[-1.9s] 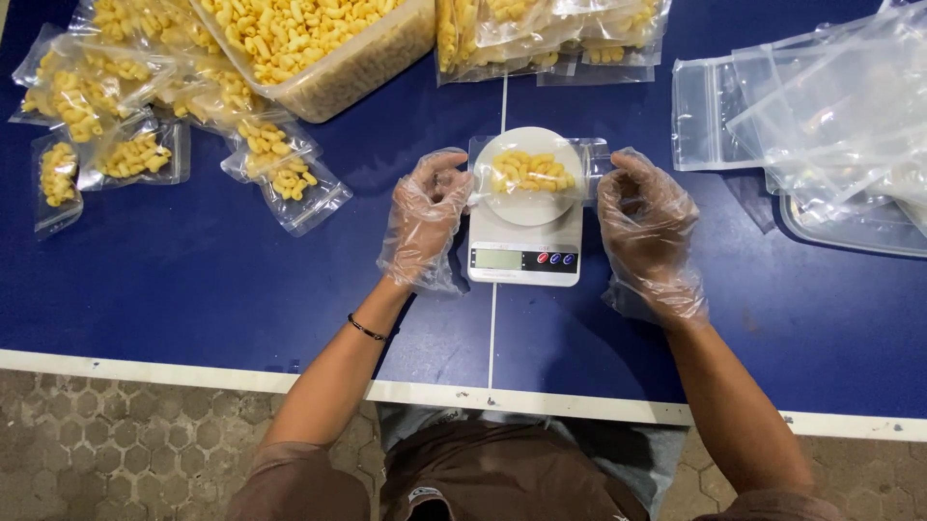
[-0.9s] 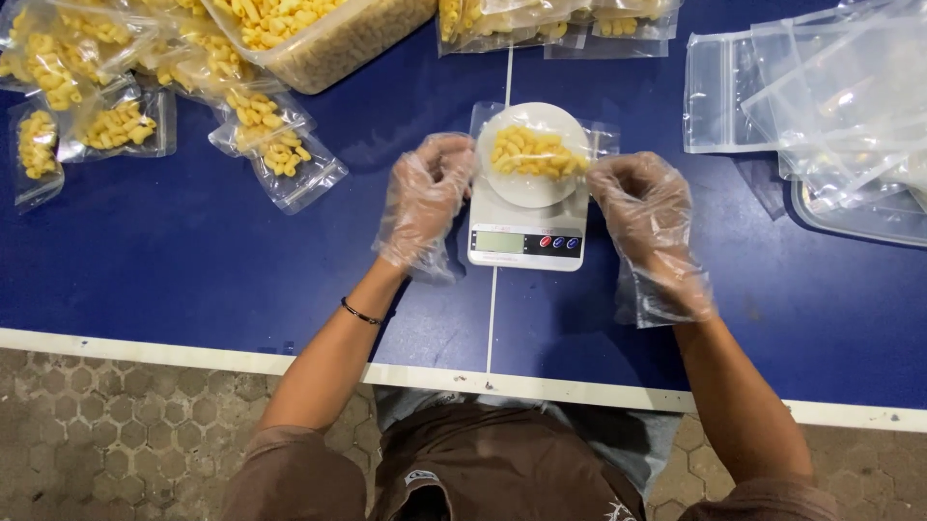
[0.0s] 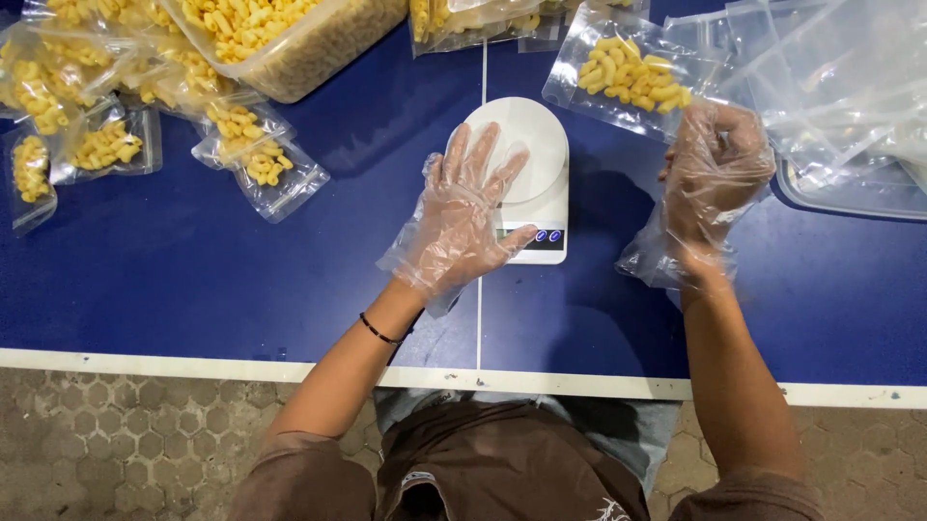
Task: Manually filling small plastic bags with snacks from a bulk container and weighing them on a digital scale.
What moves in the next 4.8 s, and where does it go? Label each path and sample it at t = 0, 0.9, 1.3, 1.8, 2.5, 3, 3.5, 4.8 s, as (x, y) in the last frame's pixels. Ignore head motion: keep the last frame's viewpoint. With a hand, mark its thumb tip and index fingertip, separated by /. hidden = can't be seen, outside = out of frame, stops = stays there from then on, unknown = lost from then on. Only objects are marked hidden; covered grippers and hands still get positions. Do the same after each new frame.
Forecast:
small clear zip bag of yellow snacks: (632, 75) (520, 141) (507, 142) (503, 151) (503, 151) (503, 151) (446, 149) (376, 142)
left hand: (534, 228)/(525, 149) (454, 159)/(448, 127) (439, 156)/(438, 130) (434, 147)/(435, 133) (409, 137)/(414, 131) (442, 150)/(428, 121) (433, 153)/(423, 134) (373, 137)/(374, 123)
right hand: (703, 112)/(688, 131) (590, 146)/(591, 135) (570, 156)/(586, 134) (600, 142)/(589, 156) (625, 136)/(615, 149) (585, 151)/(579, 165) (517, 198)/(477, 146) (381, 122)/(409, 153)

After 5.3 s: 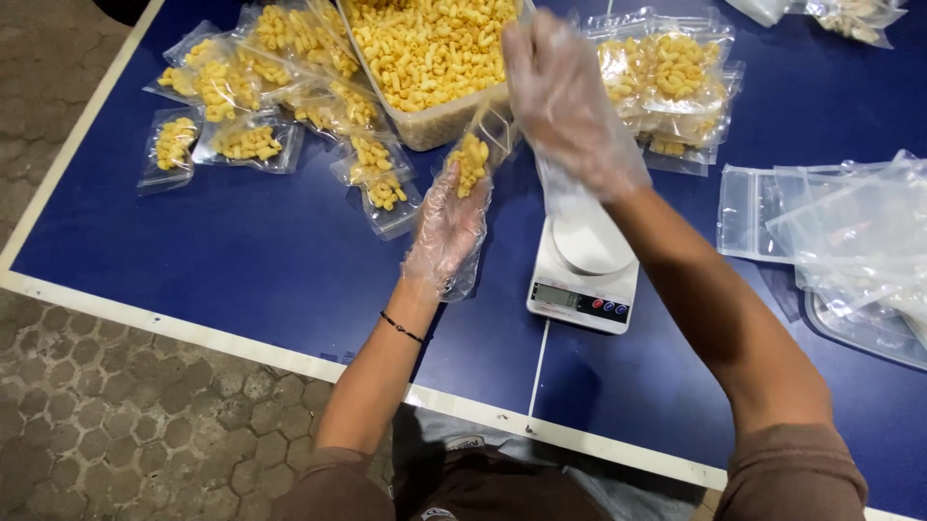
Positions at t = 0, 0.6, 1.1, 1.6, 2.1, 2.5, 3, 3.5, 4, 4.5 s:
small clear zip bag of yellow snacks: (474, 156) (465, 153) (529, 193) (587, 224) (599, 228) (599, 228) (599, 228) (602, 233) stops
left hand: (456, 169)/(466, 151) (447, 164)/(458, 145) (516, 190)/(514, 178) (546, 220)/(533, 190) (551, 222)/(550, 203) (546, 224)/(546, 206) (546, 228)/(547, 210) (552, 233)/(550, 215) stops
right hand: (507, 29)/(518, 78) (418, 13)/(423, 8) (588, 201)/(589, 186) (656, 238)/(656, 249) (670, 244)/(670, 240) (666, 248)/(667, 246) (653, 234)/(670, 245) (663, 246)/(671, 244) (669, 251)/(671, 252) (670, 252)/(671, 254)

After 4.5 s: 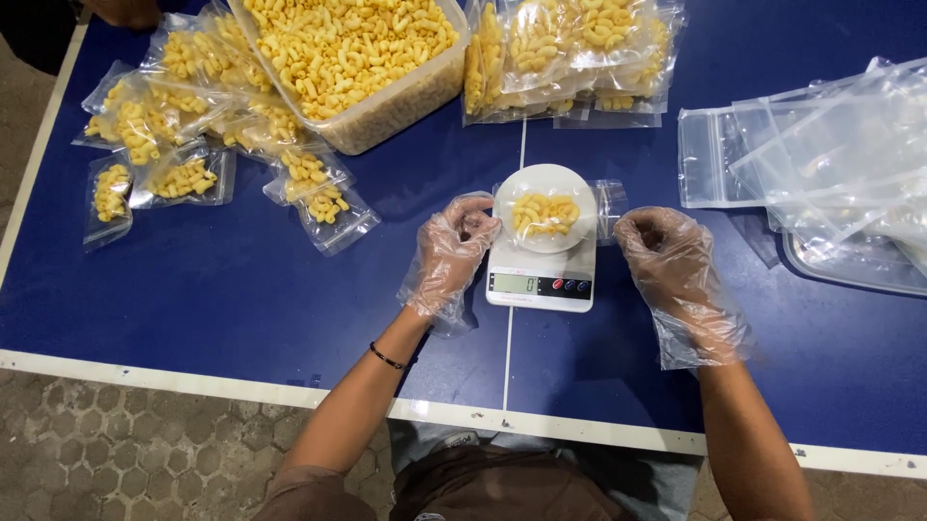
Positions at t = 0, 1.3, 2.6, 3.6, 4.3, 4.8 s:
small clear zip bag of yellow snacks: (549, 214) (549, 214) (549, 214) (552, 223) (547, 300) (548, 286)
left hand: (497, 220)/(491, 203) (481, 214)/(481, 203) (478, 213)/(480, 206) (506, 231)/(493, 208) (555, 334)/(569, 296) (560, 319)/(553, 286)
right hand: (618, 220)/(620, 222) (631, 213)/(633, 222) (636, 214)/(635, 221) (588, 237)/(586, 227) (570, 295)/(570, 280) (580, 279)/(584, 275)

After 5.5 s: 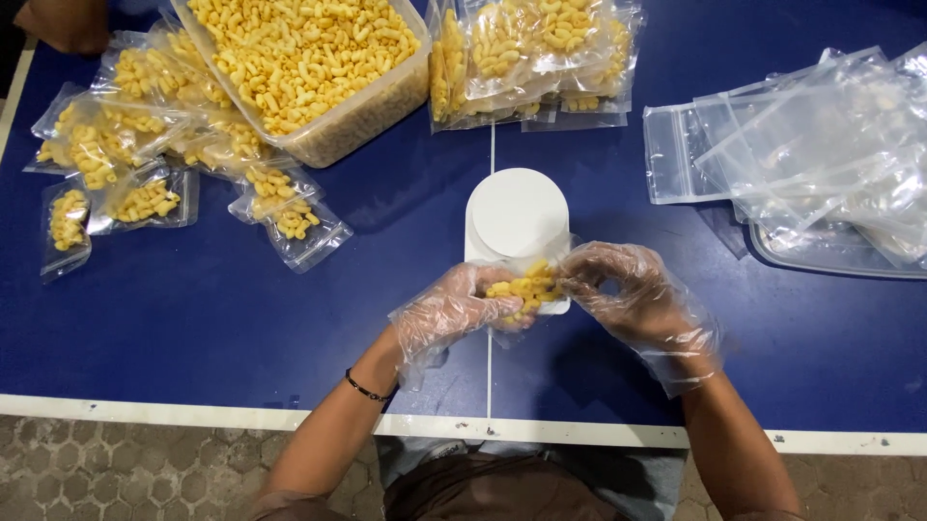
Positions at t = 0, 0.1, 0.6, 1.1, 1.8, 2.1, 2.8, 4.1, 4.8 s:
small clear zip bag of yellow snacks: (527, 288) (528, 294) (536, 289) (534, 283) (528, 292) (527, 291) (526, 293) (650, 188) (653, 172)
left hand: (542, 314)/(543, 291) (528, 316)/(540, 297) (524, 312)/(540, 286) (540, 310)/(544, 276) (537, 310)/(535, 282) (543, 303)/(540, 279) (539, 316)/(536, 286) (621, 209)/(656, 173) (633, 210)/(646, 165)
right hand: (553, 275)/(556, 274) (557, 279)/(560, 275) (574, 275)/(573, 271) (566, 277)/(569, 271) (556, 280)/(558, 270) (549, 278)/(552, 271) (553, 276)/(553, 277) (708, 170)/(728, 168) (694, 148)/(718, 144)

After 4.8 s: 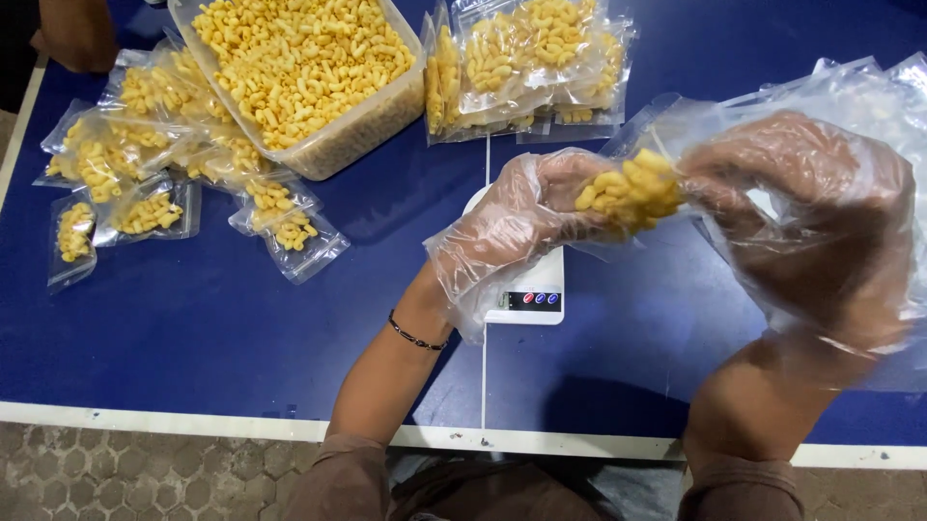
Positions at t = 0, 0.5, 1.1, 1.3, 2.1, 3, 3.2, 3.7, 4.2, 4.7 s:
small clear zip bag of yellow snacks: (633, 190) (641, 192) (644, 197) (620, 221) (604, 225) (601, 215) (597, 216) (599, 212) (591, 219) (587, 229)
left hand: (613, 227)/(627, 182) (613, 249)/(621, 204) (616, 223)/(634, 192) (622, 237)/(639, 204) (613, 248)/(630, 203) (579, 227)/(622, 196) (594, 215)/(624, 193) (611, 228)/(624, 189) (579, 226)/(596, 177) (584, 212)/(622, 178)
right hand: (669, 167)/(695, 163) (692, 144)/(709, 160) (684, 174)/(708, 178) (649, 195)/(661, 180) (640, 180)/(639, 183) (630, 190)/(644, 191) (631, 191)/(642, 190) (636, 188)/(644, 180) (598, 203)/(621, 166) (612, 204)/(616, 181)

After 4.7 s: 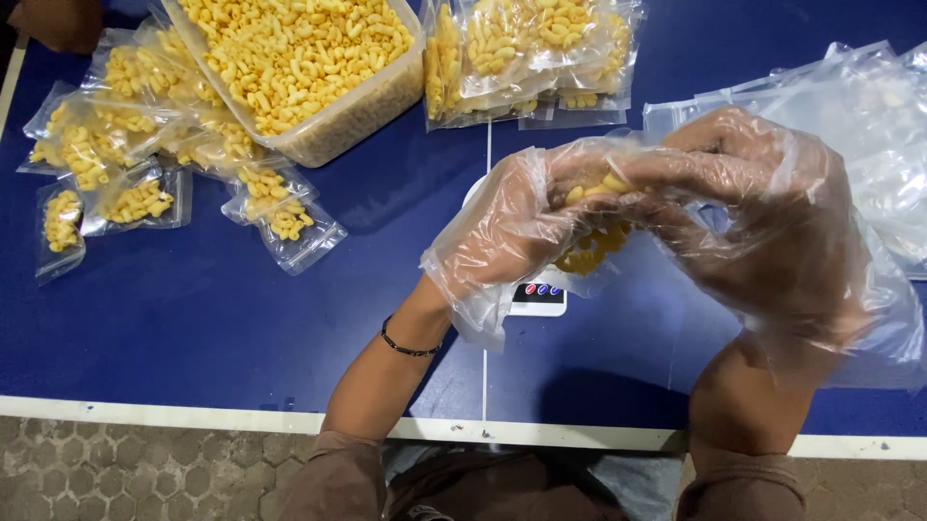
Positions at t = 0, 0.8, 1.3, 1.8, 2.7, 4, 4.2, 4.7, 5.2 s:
small clear zip bag of yellow snacks: (594, 217) (599, 216) (601, 224) (597, 228) (602, 226) (617, 193) (625, 179) (632, 175) (628, 186)
left hand: (590, 200)/(632, 163) (612, 194)/(638, 172) (606, 218)/(641, 183) (602, 208)/(634, 194) (610, 199)/(642, 192) (602, 251)/(621, 167) (582, 232)/(636, 190) (622, 221)/(648, 180) (631, 212)/(650, 165)
right hand: (620, 191)/(625, 166) (638, 162)/(641, 170) (627, 207)/(639, 197) (630, 209)/(632, 179) (627, 196)/(646, 190) (669, 141)/(694, 157) (699, 136)/(712, 153) (685, 140)/(712, 146) (671, 168)/(700, 143)

